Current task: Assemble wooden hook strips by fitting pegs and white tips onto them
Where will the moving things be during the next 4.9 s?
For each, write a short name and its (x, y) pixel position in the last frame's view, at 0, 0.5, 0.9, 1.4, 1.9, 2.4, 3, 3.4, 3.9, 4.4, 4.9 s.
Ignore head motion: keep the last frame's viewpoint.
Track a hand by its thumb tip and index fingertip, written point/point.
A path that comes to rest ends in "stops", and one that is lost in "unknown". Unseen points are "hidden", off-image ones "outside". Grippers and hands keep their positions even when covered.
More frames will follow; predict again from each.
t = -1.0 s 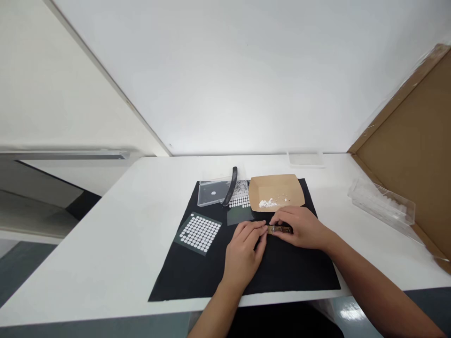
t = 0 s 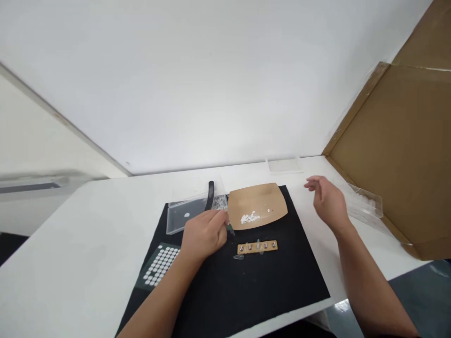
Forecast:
left hand: (217, 218)/(224, 225) (184, 211)/(191, 215) (208, 212)/(212, 214) (212, 212)/(217, 213) (215, 214)/(220, 214) (215, 213)/(220, 213) (215, 213)/(219, 213) (206, 217)/(210, 216) (187, 273)/(181, 259) (184, 265)/(183, 255) (225, 228)/(227, 227)
right hand: (317, 188)/(309, 182) (319, 190)/(314, 188) (261, 248)/(252, 246) (256, 252)/(250, 249) (257, 254)/(252, 250) (256, 253)/(252, 248) (257, 254)/(251, 247) (257, 251)/(254, 248) (261, 248)/(258, 245) (257, 259)/(247, 251) (259, 255)/(246, 252)

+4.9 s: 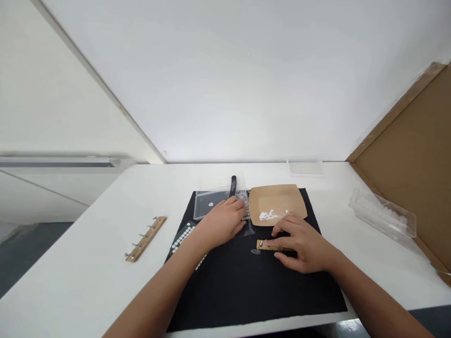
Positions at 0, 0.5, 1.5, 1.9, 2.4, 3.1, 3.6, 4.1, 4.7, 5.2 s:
small white adhesive dot: hidden hidden hidden hidden hidden hidden (270, 233) (273, 235) (279, 226) (275, 231)
left hand: (245, 221)/(246, 221) (248, 223)/(250, 220) (242, 221)/(242, 220) (243, 222)/(241, 222) (242, 219)/(240, 223) (242, 209)/(243, 211) (268, 232)/(268, 238) (270, 234)/(271, 244) (262, 251)/(264, 245) (262, 248)/(261, 250)
right hand: (277, 253)/(265, 247) (275, 252)/(263, 232) (277, 252)/(265, 238) (277, 252)/(265, 237) (277, 253)/(266, 239) (277, 248)/(272, 232) (273, 237)/(272, 233) (275, 236)/(275, 239) (284, 228)/(283, 229) (279, 232)/(279, 233)

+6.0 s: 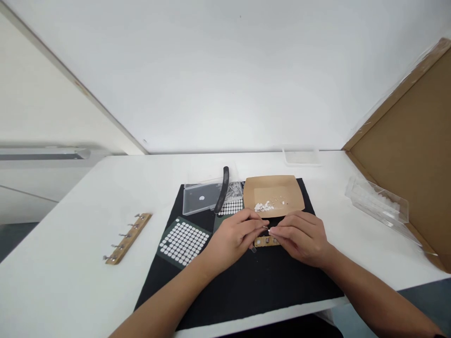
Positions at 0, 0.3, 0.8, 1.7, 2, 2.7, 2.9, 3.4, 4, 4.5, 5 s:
small white adhesive dot: (270, 231) (270, 230) (272, 230) (272, 230) (272, 230) (272, 228) (271, 229) (270, 225) (266, 232) (259, 245) (257, 241)
left hand: (263, 230)/(271, 228) (261, 231)/(274, 225) (260, 232)/(276, 221) (262, 233)/(273, 225) (262, 232)/(272, 229) (263, 234)/(274, 225) (263, 233)/(273, 227) (262, 229)/(270, 224) (262, 235)/(267, 235) (256, 243)/(259, 248) (257, 241)/(257, 244)
right hand: (275, 233)/(273, 233) (276, 232)/(273, 233) (278, 231)/(276, 235) (277, 232)/(278, 237) (277, 230)/(276, 235) (275, 232)/(277, 233) (273, 231)/(275, 230) (270, 226)/(273, 230) (269, 235)/(272, 226) (276, 230)/(274, 212) (275, 235)/(272, 222)

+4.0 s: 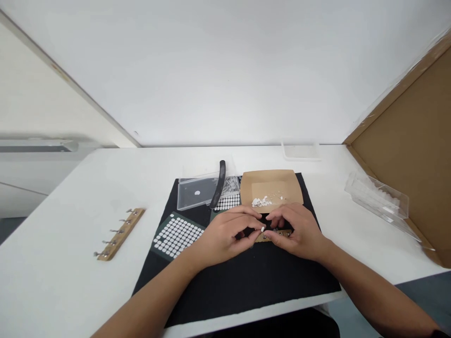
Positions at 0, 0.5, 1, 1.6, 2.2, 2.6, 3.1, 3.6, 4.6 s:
small white adhesive dot: (263, 228) (256, 241) stops
left hand: (258, 231)/(264, 231) (253, 239)/(255, 244) (254, 237)/(254, 240) (255, 236)/(254, 239) (253, 236)/(253, 240) (252, 237)/(252, 239) (235, 213)/(231, 212) (233, 212)/(231, 214) (230, 209)/(226, 211)
right hand: (266, 231)/(269, 222) (273, 226)/(271, 208) (272, 232)/(269, 218) (270, 241)/(265, 229) (269, 241)/(267, 234) stops

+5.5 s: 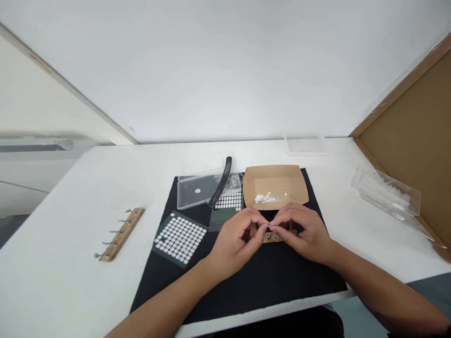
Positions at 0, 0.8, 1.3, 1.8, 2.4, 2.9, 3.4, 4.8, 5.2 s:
small white adhesive dot: (268, 225) (287, 216) (294, 204) (277, 226) (274, 227) (272, 226) (274, 227) (272, 228) (270, 226)
left hand: (264, 225)/(266, 229) (267, 234)/(273, 222) (269, 240)/(270, 235) (269, 237)/(269, 239) (269, 233)/(271, 234) (267, 229)/(275, 229) (268, 231)/(276, 231) (266, 230)/(275, 228) (264, 229)/(271, 224)
right hand: (272, 229)/(271, 229) (291, 215)/(290, 219) (296, 205)/(296, 208) (280, 224)/(283, 229) (278, 224)/(282, 227) (277, 226)/(281, 229) (279, 228)/(281, 231) (277, 234)/(276, 231) (270, 232)/(275, 228)

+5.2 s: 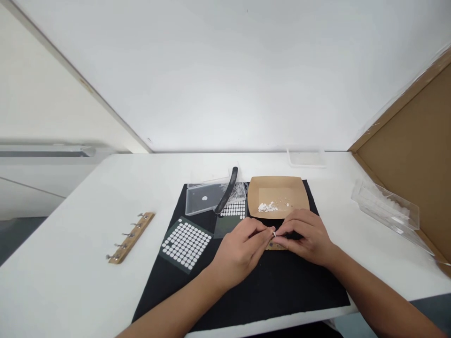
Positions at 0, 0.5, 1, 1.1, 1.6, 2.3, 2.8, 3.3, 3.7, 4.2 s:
small white adhesive dot: (274, 234) (274, 237) (276, 241) (275, 240) (277, 246) (278, 243) (276, 246) (274, 246) stops
left hand: (268, 237)/(275, 231) (267, 242)/(276, 231) (274, 242)/(279, 239) (275, 243)/(279, 240) (273, 246)/(271, 247) (268, 244)/(268, 242) (269, 259)/(266, 246) (266, 252)/(261, 248) (264, 244)/(260, 245) (246, 224)/(250, 224)
right hand: (274, 239)/(279, 235) (274, 238)/(281, 241) (276, 246)/(282, 242) (277, 247)/(280, 239) (276, 248)/(276, 244) (278, 248)/(276, 245) (276, 247)/(270, 248) (279, 248)/(271, 246) (277, 245)/(272, 245) (275, 251)/(269, 243)

